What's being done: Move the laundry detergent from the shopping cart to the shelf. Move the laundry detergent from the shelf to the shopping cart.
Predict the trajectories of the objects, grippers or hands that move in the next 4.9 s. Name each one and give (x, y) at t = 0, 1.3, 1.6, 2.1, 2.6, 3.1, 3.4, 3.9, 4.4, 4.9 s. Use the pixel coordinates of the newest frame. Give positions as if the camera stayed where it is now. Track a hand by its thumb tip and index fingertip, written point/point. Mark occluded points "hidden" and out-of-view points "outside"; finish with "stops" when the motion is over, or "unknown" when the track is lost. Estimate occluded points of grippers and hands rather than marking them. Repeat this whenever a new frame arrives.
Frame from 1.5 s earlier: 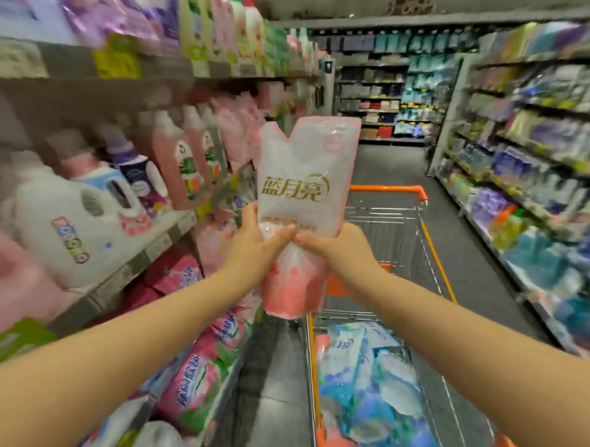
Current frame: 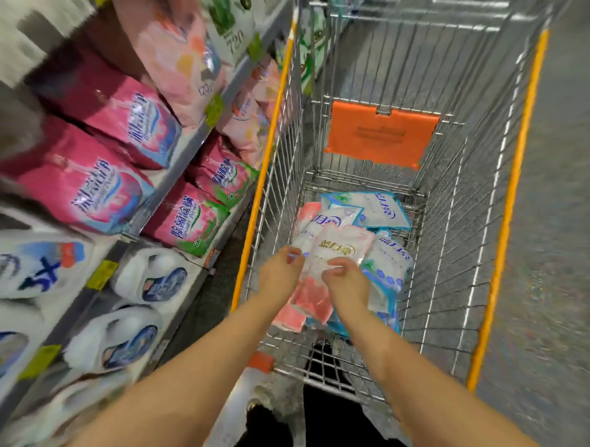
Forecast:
blue and white detergent pouch: hidden hidden hidden hidden hidden hidden hidden hidden outside (363, 280)

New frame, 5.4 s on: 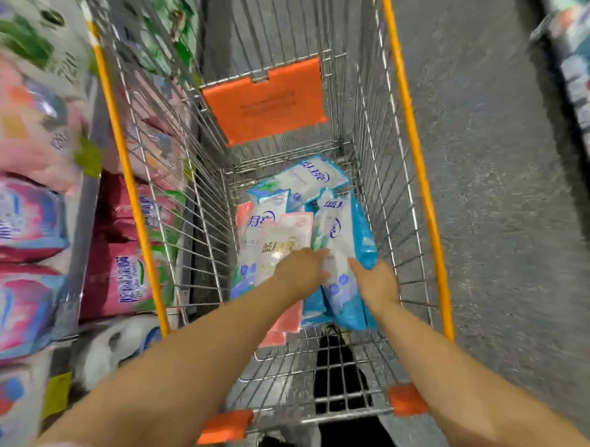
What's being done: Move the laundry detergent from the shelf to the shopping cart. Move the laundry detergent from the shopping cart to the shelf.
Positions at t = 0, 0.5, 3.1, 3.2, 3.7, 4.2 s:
blue and white detergent pouch: (345, 258) (351, 260) hidden hidden hidden (356, 250)
left hand: (327, 272)/(327, 252) (305, 290)/(299, 266) unknown
right hand: (351, 261)/(355, 269) (323, 271)/(341, 247) unknown

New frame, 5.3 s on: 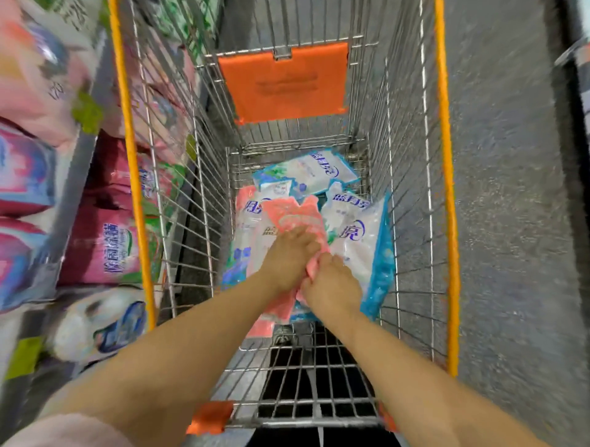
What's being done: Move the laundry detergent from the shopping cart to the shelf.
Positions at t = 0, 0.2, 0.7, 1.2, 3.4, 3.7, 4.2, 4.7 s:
pink and white detergent pouch: (297, 241) (298, 239) (309, 240) stops
left hand: (311, 261)/(316, 253) (322, 245)/(320, 222) (112, 222)/(104, 198) unknown
right hand: (309, 274)/(322, 260) (303, 276)/(316, 254) (126, 232)/(114, 224) unknown

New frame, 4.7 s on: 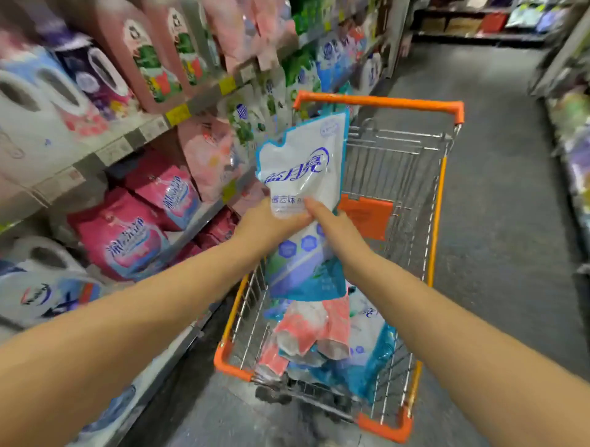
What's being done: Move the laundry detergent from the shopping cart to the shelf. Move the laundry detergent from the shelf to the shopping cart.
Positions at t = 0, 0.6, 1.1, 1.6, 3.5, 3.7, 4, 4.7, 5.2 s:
blue and white detergent pouch: (304, 210) (359, 315) (361, 325) hidden hidden hidden hidden hidden hidden
left hand: (323, 212)/(313, 203) (367, 310)/(354, 304) (355, 312)/(350, 301) (259, 213)/(266, 217) unknown
right hand: (293, 192)/(304, 205) (362, 298)/(358, 317) (363, 321)/(379, 324) (266, 215)/(261, 210) unknown

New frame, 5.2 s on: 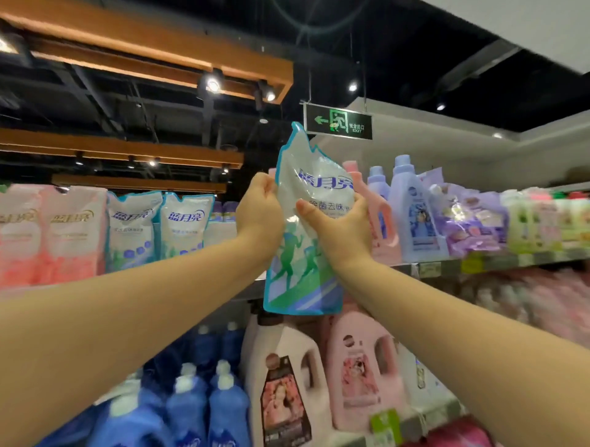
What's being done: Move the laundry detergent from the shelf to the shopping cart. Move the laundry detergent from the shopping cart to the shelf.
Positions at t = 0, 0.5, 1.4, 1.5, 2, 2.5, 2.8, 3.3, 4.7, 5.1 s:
blue and white detergent pouch: (309, 226) outside outside outside outside outside stops
pink and white detergent pouch: (260, 235) (260, 235) (260, 235) (260, 235) (260, 235) (260, 235) (260, 235) (260, 235) hidden (238, 235)
left hand: (272, 181)/(287, 193) outside outside outside outside outside (415, 426)/(446, 441) (207, 267)/(209, 283) unknown
right hand: (292, 200)/(340, 189) outside unknown

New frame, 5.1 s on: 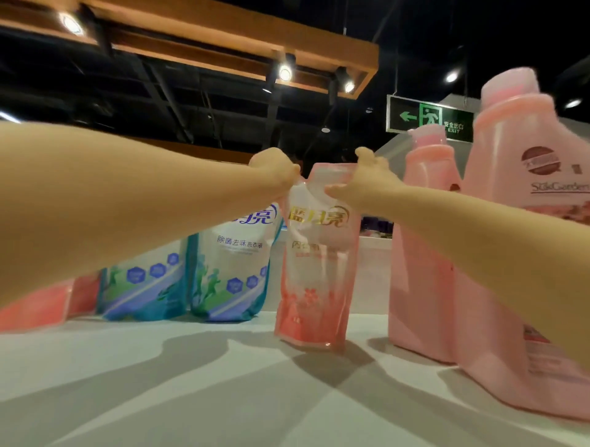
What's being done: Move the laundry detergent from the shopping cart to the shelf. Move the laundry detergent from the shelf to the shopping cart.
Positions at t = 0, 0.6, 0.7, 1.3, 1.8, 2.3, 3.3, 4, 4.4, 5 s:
pink and white detergent pouch: (318, 253) (305, 255) (307, 253) outside hidden hidden hidden hidden hidden hidden
right hand: (328, 187)/(356, 149) (285, 286)/(307, 268) (288, 289)/(305, 276) outside unknown

